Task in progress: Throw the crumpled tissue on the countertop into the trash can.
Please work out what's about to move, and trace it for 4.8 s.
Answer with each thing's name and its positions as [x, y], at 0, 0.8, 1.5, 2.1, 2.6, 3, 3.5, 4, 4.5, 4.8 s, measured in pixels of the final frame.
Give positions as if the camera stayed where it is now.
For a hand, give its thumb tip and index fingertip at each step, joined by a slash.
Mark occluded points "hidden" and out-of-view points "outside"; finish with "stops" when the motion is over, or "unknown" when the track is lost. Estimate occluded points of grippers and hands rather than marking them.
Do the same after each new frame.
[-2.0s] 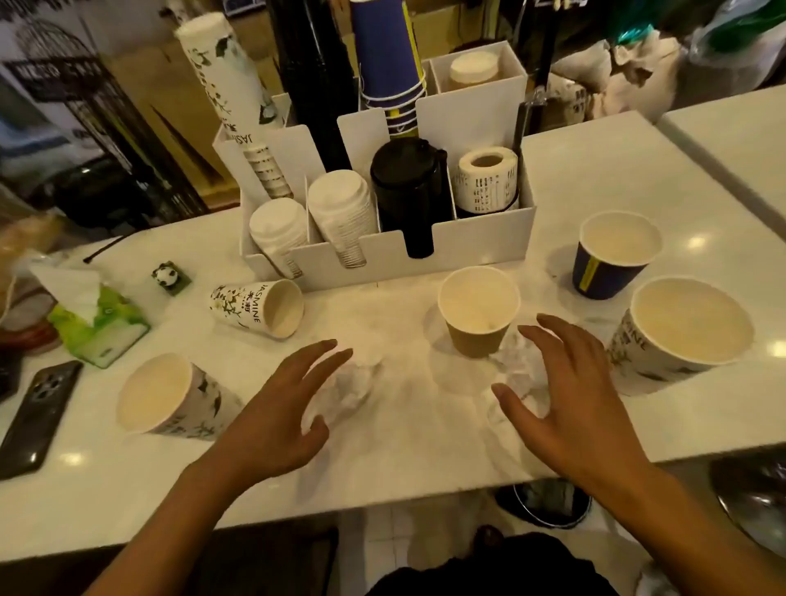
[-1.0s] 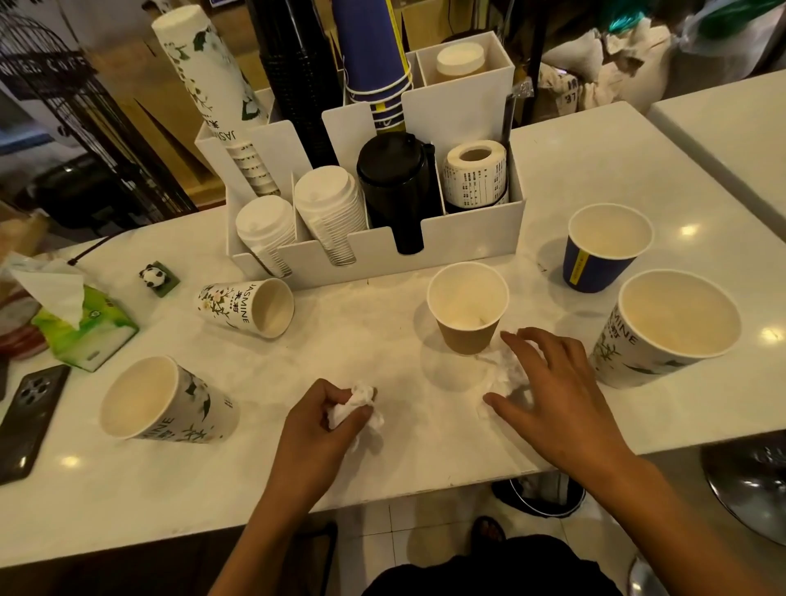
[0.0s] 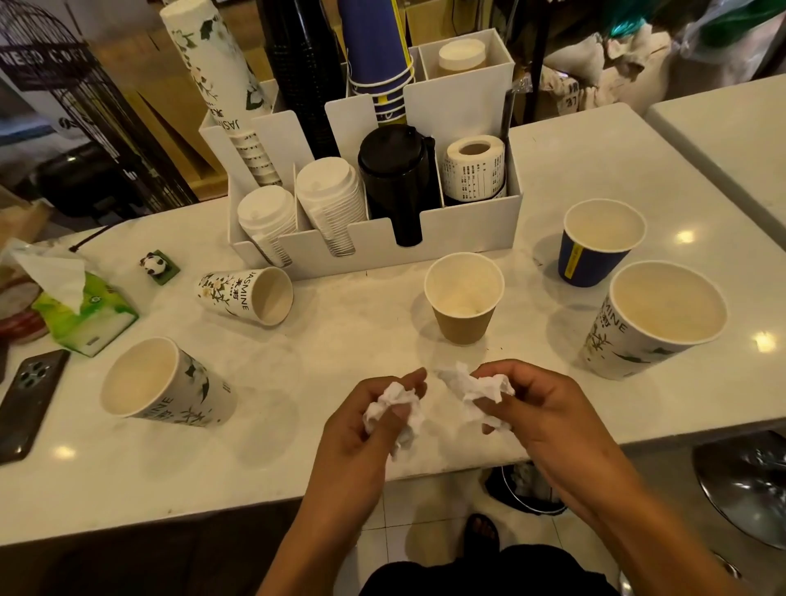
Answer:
crumpled white tissue: [395, 412] [407, 427] [385, 410] [380, 436] [318, 528] outside outside [617, 568] [567, 526] [555, 516]
crumpled white tissue: [479, 388] [534, 403] [506, 386] [518, 426] outside outside outside outside [699, 579] [641, 561]
left hand: [404, 397]/[420, 384] [411, 411]/[435, 403] [396, 417]/[412, 408] [390, 440]/[404, 421] [309, 569]/[343, 524] outside outside [634, 579]/[649, 578] [565, 516]/[576, 507] [554, 514]/[565, 510]
right hand: [474, 394]/[465, 385] [525, 390]/[497, 379] [489, 398]/[475, 376] [523, 417]/[491, 407] outside/[493, 568] outside outside outside [666, 570]/[678, 566] [621, 557]/[627, 555]

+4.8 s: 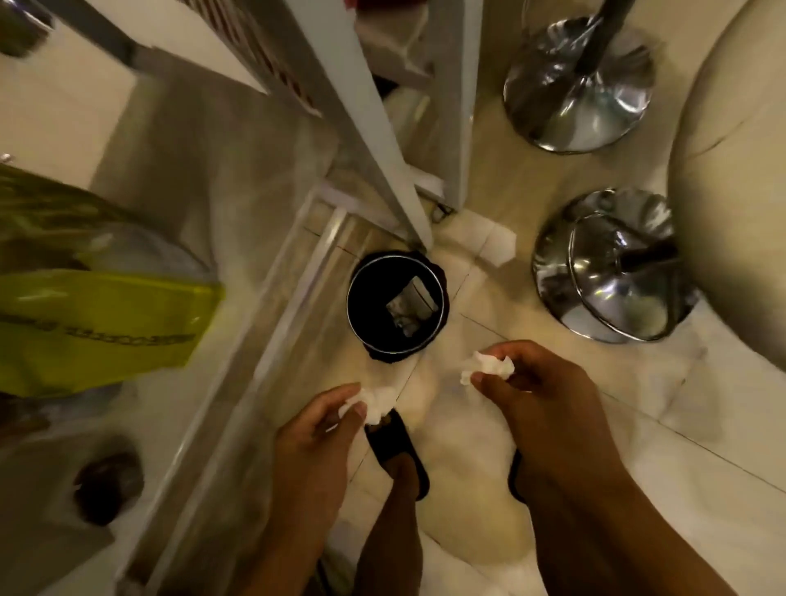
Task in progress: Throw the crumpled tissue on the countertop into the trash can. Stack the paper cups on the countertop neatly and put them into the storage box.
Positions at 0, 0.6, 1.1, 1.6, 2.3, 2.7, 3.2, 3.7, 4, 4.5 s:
crumpled white tissue: [371, 403] [406, 324] [392, 313] [392, 313] [392, 313] [392, 313] [392, 313] hidden hidden hidden
crumpled white tissue: [488, 367] [456, 329] [460, 320] [411, 310] [407, 315] [405, 319] [405, 319] hidden hidden hidden
left hand: [365, 405]/[368, 387] [402, 324]/[396, 319] [404, 324]/[380, 301] [404, 344]/[365, 305] [406, 350]/[372, 308] [403, 350]/[381, 314] [483, 387]/[454, 350] unknown
right hand: [475, 370]/[478, 361] [455, 337]/[454, 334] [459, 329]/[459, 324] [413, 315]/[414, 303] [406, 321]/[405, 310] [449, 326]/[461, 289] [526, 353]/[554, 299] unknown

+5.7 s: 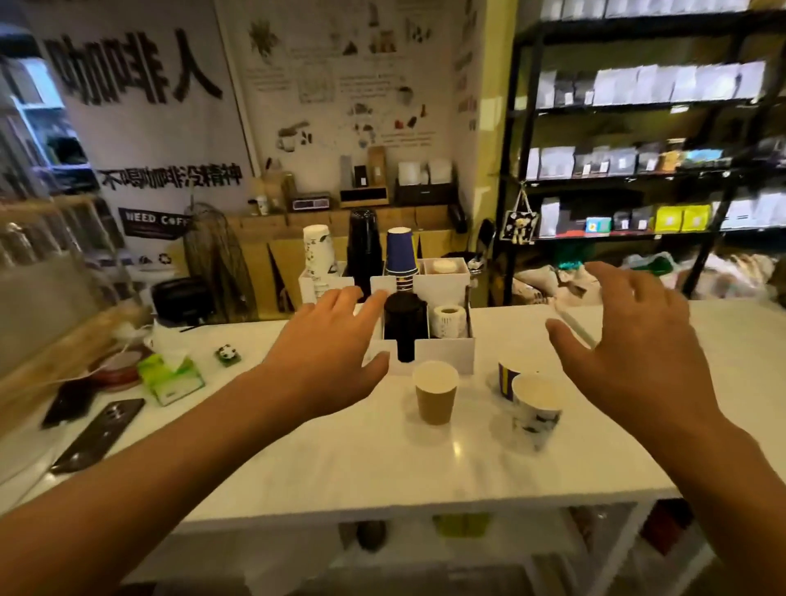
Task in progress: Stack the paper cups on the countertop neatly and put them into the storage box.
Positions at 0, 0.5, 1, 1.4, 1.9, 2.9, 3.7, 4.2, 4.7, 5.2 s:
white jasmine-print paper cup: hidden [294, 378] [294, 378] [294, 378] [294, 378] [298, 377] [320, 381] [336, 377] [316, 371] [294, 378]
left hand: [391, 346]/[382, 277] [202, 358]/[187, 311] [169, 350]/[164, 321] [223, 331]/[217, 308] [262, 360]/[258, 336] [259, 422]/[220, 369] [229, 378]/[206, 363] [251, 401]/[237, 377] [257, 416]/[233, 389] [247, 412]/[237, 392]
right hand: [546, 321]/[588, 264] [362, 311]/[394, 263] [296, 331]/[327, 290] [308, 335]/[335, 304] [291, 367]/[318, 339] [290, 392]/[316, 360] [329, 360]/[350, 349] [352, 360]/[357, 345] [341, 337]/[332, 332] [307, 348]/[308, 335]

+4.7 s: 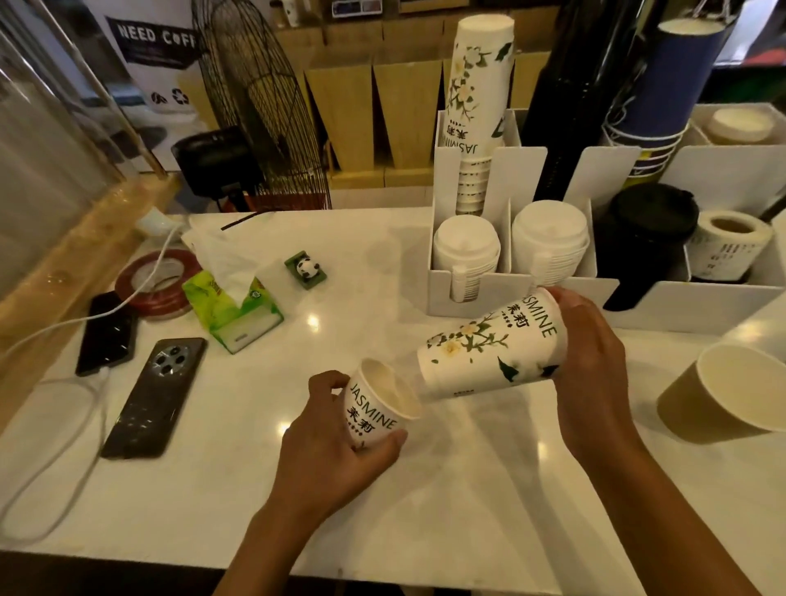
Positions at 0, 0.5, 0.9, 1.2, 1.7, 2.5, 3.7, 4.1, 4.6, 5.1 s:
white jasmine-print paper cup: [375, 406] [363, 410] [361, 413] [353, 413] [392, 384] [418, 391] [427, 386] [416, 386] [429, 386] [447, 389]
white jasmine-print paper cup: [494, 348] [451, 358] [409, 378] [379, 384] [389, 358] [426, 355] [431, 359] [423, 362] [435, 367] [446, 370]
left hand: [408, 439]/[355, 382] [393, 436]/[355, 374] [393, 438]/[358, 380] [387, 434]/[354, 377] [436, 401]/[404, 359] [454, 405]/[426, 346] [430, 384]/[422, 354] [438, 417]/[419, 351] [443, 429]/[421, 348] [466, 423]/[437, 381]
right hand: [567, 299]/[548, 288] [499, 319]/[488, 287] [431, 342]/[415, 320] [391, 363]/[377, 338] [368, 375]/[358, 339] [415, 342]/[416, 319] [463, 355]/[440, 340] [468, 357]/[442, 358] [521, 360]/[500, 355] outside

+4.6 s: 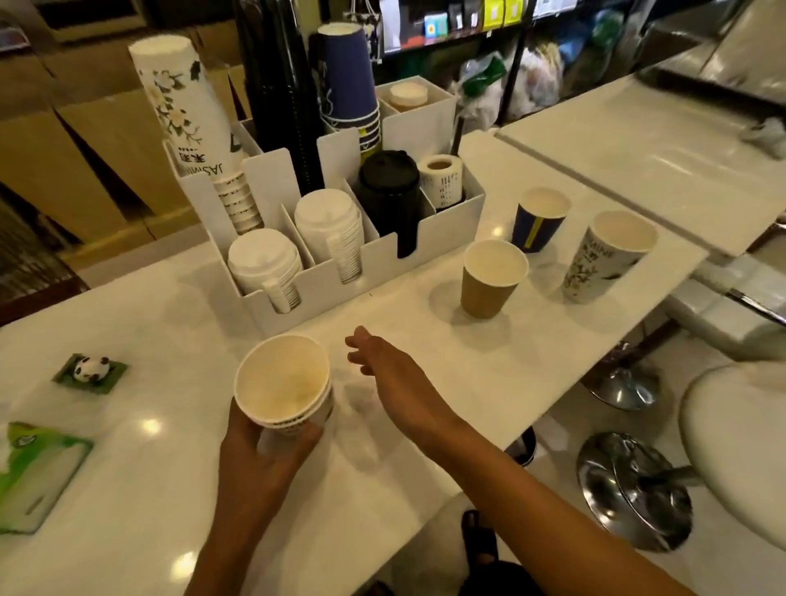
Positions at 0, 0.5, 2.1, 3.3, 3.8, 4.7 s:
white jasmine-print paper cup: [289, 399] [318, 390] [359, 395] hidden [313, 448] [307, 438]
white jasmine-print paper cup: [282, 380] [310, 374] [335, 374] hidden [316, 408] [308, 405]
white jasmine-print paper cup: [607, 256] [607, 256] [458, 367] hidden [348, 327] [321, 368]
left hand: [324, 427]/[270, 373] [345, 409]/[302, 393] [505, 434]/[448, 409] unknown
right hand: [353, 331]/[339, 337] [589, 260]/[624, 228] [544, 280]/[477, 275] unknown

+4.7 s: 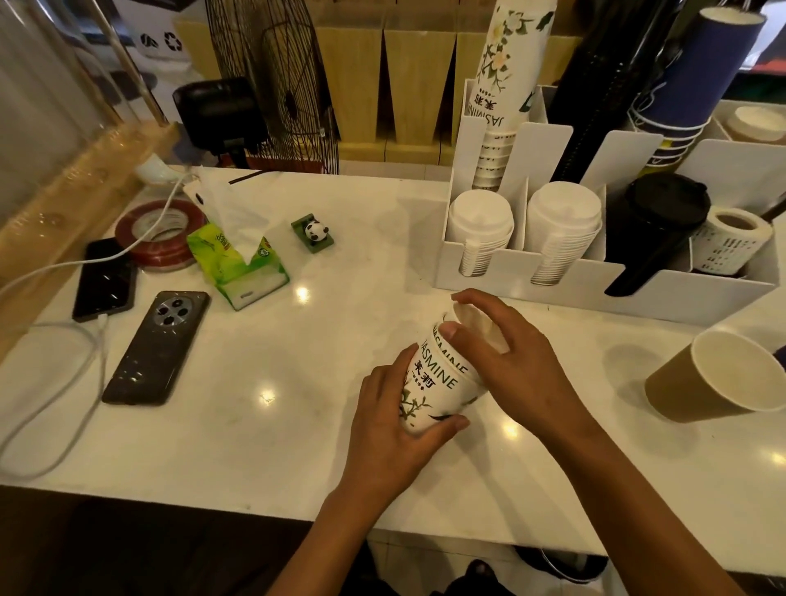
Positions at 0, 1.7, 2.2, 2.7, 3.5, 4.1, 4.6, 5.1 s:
white jasmine-print paper cup: [434, 387] hidden hidden [439, 368] [423, 319] [375, 319] [451, 277] [627, 79]
white jasmine-print paper cup: [452, 362] hidden hidden [466, 357] [478, 379] [360, 396] [414, 346] [550, 184]
white jasmine-print paper cup: [469, 340] hidden [414, 334] [481, 347] [486, 391] [364, 413] [410, 363] [544, 197]
right hand: [447, 318]/[453, 293] [376, 322]/[393, 321] [377, 321]/[399, 303] [451, 368]/[472, 295] [437, 405]/[475, 331] [358, 337]/[394, 274] [447, 293]/[482, 238] [625, 92]/[656, 27]

